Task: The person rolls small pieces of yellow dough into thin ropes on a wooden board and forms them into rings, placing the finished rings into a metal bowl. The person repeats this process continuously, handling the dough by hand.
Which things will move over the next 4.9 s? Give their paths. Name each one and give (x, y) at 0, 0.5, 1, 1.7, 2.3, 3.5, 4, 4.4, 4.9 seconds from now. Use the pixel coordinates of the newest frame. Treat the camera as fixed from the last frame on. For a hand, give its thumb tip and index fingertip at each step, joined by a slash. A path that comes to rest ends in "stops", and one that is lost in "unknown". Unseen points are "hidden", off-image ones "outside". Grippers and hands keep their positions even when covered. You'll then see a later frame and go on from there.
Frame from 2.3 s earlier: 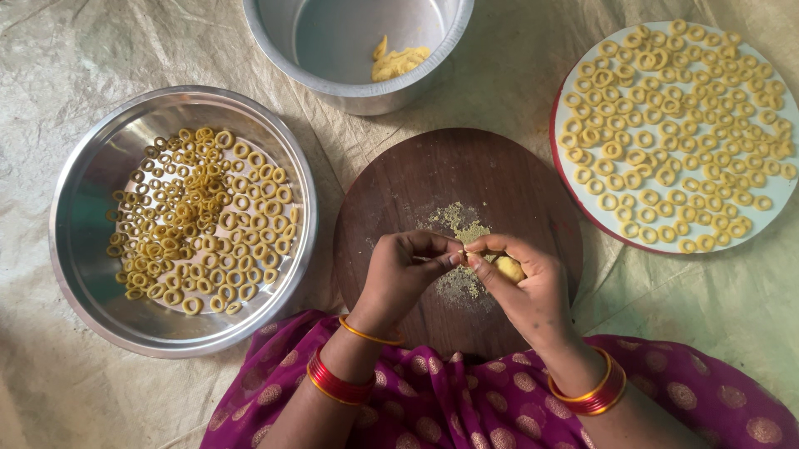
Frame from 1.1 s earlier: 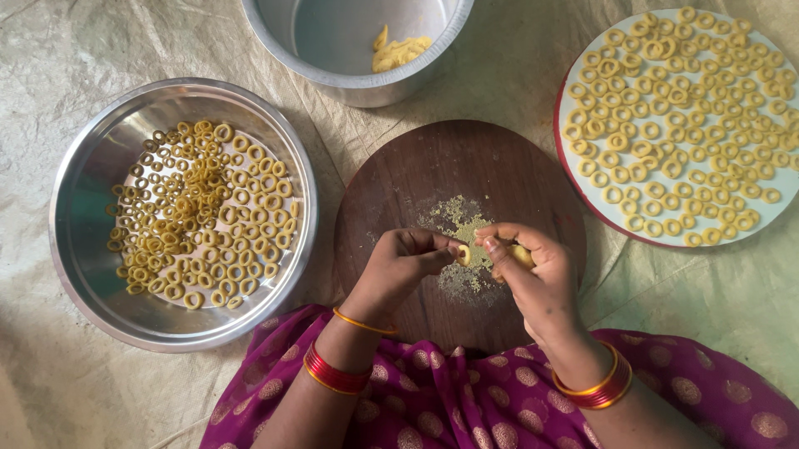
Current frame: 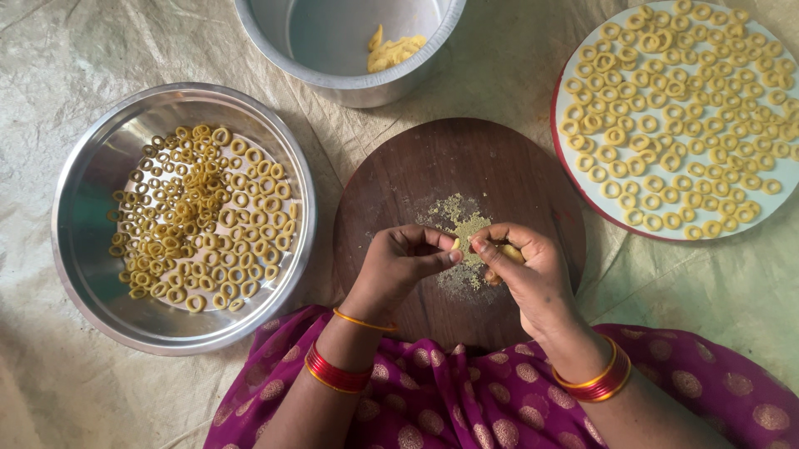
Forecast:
small yellow dough ring: (456, 246) (461, 248) (466, 244) (468, 242) (455, 238) (460, 244) (443, 236) (236, 211) hidden
piece of yellow dough: (509, 253) (509, 254) (509, 253) (511, 253) (508, 257) (503, 258) (493, 267) stops
left hand: (453, 254)/(453, 247) (450, 248)/(455, 244) (454, 252)/(457, 244) (460, 252)/(460, 243) (456, 249)/(454, 244) (454, 251)/(450, 233) (436, 239)/(437, 233) (256, 202)/(248, 200) (268, 204)/(263, 205)

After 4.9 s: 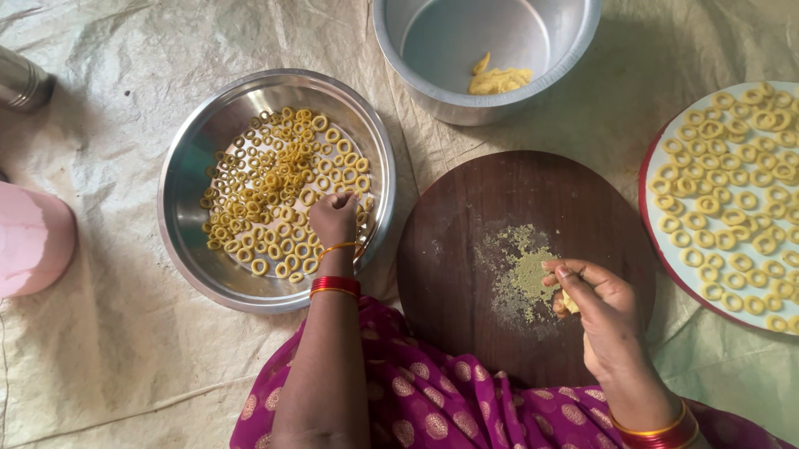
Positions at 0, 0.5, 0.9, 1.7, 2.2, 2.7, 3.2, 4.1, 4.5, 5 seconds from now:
piece of yellow dough: (569, 301) (567, 300) (570, 300) (572, 286) (595, 301) (607, 320) (584, 318) (568, 333) stops
left hand: (355, 196)/(350, 196) (357, 199)/(356, 194) (398, 199)/(382, 205) (495, 321)/(486, 309) (565, 420)/(516, 433) (527, 349)/(518, 336) (548, 318)/(539, 305) (531, 292)/(530, 285) (533, 297)/(523, 288) (504, 260)/(514, 268)
right hand: (562, 274)/(550, 268) (560, 273)/(548, 269) (563, 273)/(550, 270) (620, 245)/(568, 260) (682, 261)/(603, 265) (685, 267)/(605, 280) (663, 264)/(578, 278) (642, 277)/(534, 277) (637, 279)/(531, 275) (641, 267)/(540, 285)

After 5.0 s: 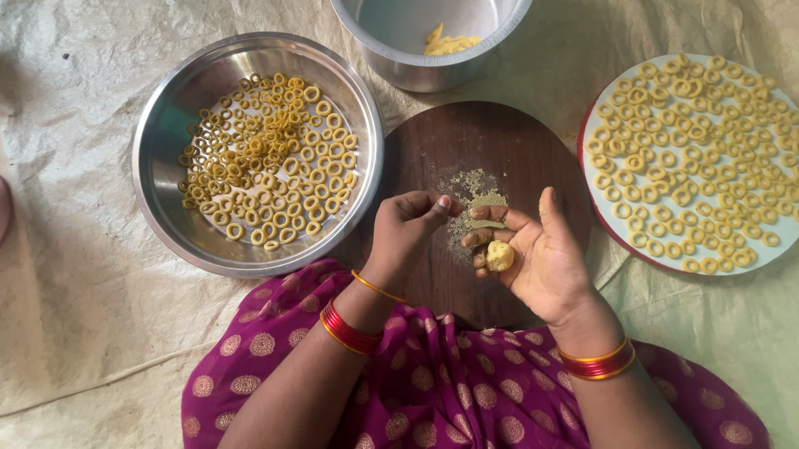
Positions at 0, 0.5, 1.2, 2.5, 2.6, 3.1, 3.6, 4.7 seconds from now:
piece of yellow dough: (499, 256) (500, 257) (527, 235) (540, 225) (542, 228) (518, 216) hidden hidden
left hand: (447, 196)/(456, 207) (456, 204)/(458, 208) (86, 206)/(78, 185) (300, 217)/(289, 197) (344, 225)/(336, 205) (492, 240)/(483, 222) (457, 229)/(451, 199) (393, 189)/(397, 188)
right hand: (557, 189)/(477, 215) (558, 188)/(476, 217) (589, 175)/(510, 197) (548, 196)/(529, 207) (548, 198)/(530, 208) (513, 220)/(513, 188) (501, 141)/(531, 94) (487, 157)/(518, 113)

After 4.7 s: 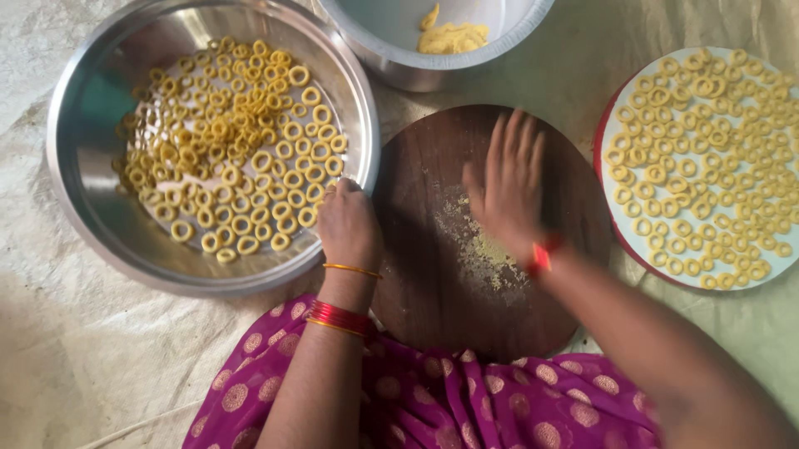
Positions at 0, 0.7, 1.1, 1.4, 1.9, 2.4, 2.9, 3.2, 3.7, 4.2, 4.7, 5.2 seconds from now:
piece of yellow dough: hidden hidden hidden hidden (480, 201) (490, 253) (503, 262) (509, 263) (516, 267) (505, 268) (496, 211) (492, 210)
left hand: (356, 203)/(360, 201) (397, 228)/(399, 198) (401, 226)/(398, 197) (401, 228)/(399, 198) (404, 225)/(401, 198) (405, 224)/(405, 199) (404, 221)/(408, 197) (403, 222)/(406, 198) (404, 222)/(406, 199) (402, 223)/(406, 199) (397, 221)/(399, 198) (392, 218)/(396, 194)
right hand: (470, 172)/(506, 124) (462, 147)/(506, 97) (432, 268)/(455, 210) (425, 249)/(439, 187) (461, 184)/(486, 133) (486, 278)/(490, 217) (499, 300)/(499, 233) (485, 290)/(477, 266) (482, 286)/(475, 279) (492, 273)/(488, 260) (427, 187)/(427, 141) (422, 182)/(430, 133)

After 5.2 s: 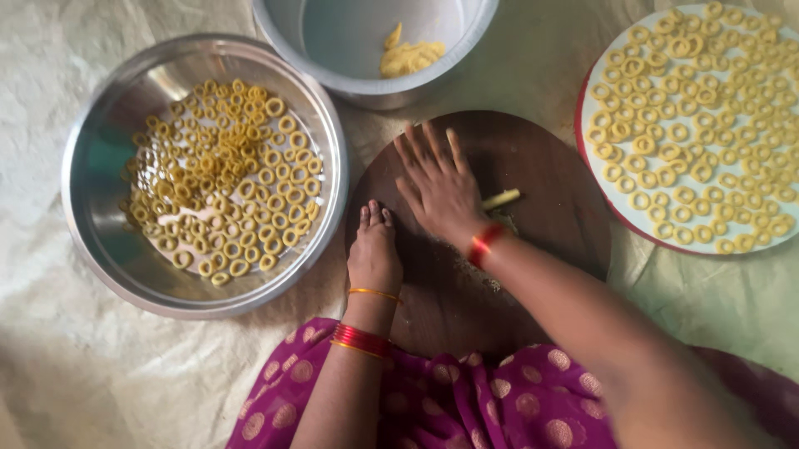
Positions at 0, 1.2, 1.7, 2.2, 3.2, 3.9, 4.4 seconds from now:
piece of yellow dough: (479, 206) (488, 259) (456, 244) (489, 281) (474, 215) (517, 262) (494, 220)
round dark wooden board: (478, 236) (479, 240) (462, 247) stops
left hand: (382, 229)/(384, 205) (425, 250)/(360, 219) (392, 238)/(369, 221) (389, 232)/(374, 221) (385, 237)/(373, 229) (386, 240)/(390, 245) (383, 239)/(386, 239)
right hand: (402, 191)/(400, 144) (577, 191)/(604, 200) (433, 214)/(434, 163) (478, 287)/(462, 239) (458, 194)/(458, 136) (485, 311)/(463, 260) (427, 220)/(406, 175)

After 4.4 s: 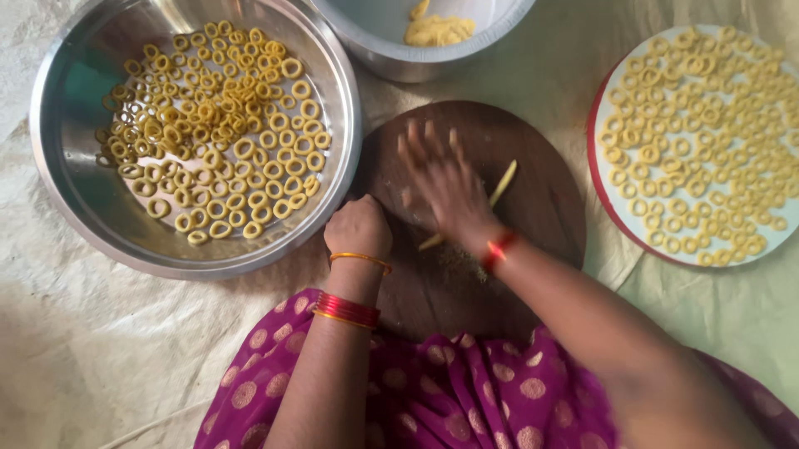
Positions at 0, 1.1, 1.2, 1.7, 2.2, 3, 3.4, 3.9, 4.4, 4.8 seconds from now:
piece of yellow dough: (478, 215) (477, 238) (469, 224) (470, 268) (484, 258) (494, 244) (477, 238) (474, 240) (480, 262) (474, 220)
left hand: (368, 216)/(370, 217) (375, 165)/(368, 209) (366, 160)/(365, 199) (414, 231)/(408, 232) (429, 264)/(423, 253) (433, 269)/(431, 257) (417, 240)/(417, 239) (387, 201)/(394, 174) (384, 194)/(369, 157) (352, 160)/(347, 153)
right hand: (417, 203)/(405, 153) (389, 243)/(392, 189) (378, 215)/(385, 161) (480, 241)/(476, 216) (524, 245)/(524, 229) (541, 246)/(532, 234) (525, 237)/(530, 228) (419, 243)/(420, 192) (398, 289)/(399, 232) (385, 218)/(390, 161)

